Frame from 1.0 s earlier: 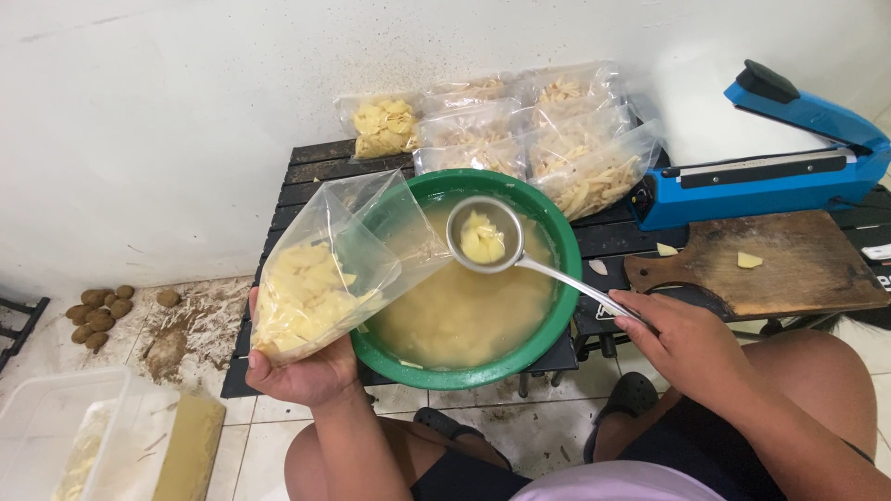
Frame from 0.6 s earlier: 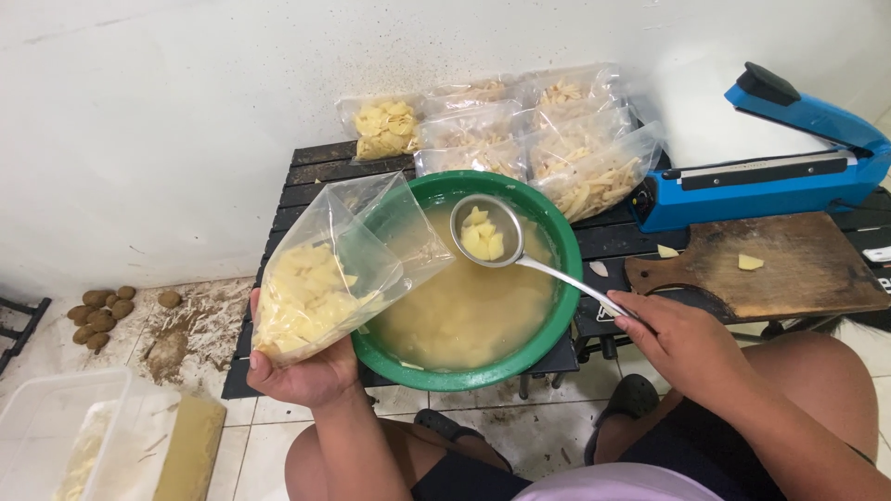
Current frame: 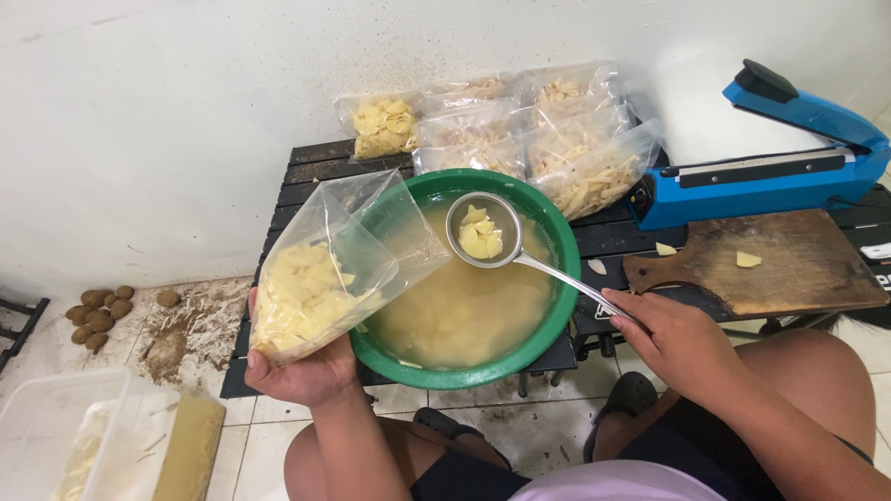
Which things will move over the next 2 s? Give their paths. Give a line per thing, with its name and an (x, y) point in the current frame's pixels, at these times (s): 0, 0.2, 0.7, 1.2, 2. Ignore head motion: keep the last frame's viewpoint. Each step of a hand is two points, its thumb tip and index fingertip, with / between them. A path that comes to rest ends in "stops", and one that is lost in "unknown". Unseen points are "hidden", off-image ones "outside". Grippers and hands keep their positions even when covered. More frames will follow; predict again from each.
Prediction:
metal strainer ladle with potato slices: (517, 255) (517, 253) (518, 260) (523, 271) (520, 273)
right hand: (616, 325)/(606, 290) (617, 326)/(606, 290) (625, 321)/(613, 286) (633, 317)/(616, 292) (633, 321)/(618, 295)

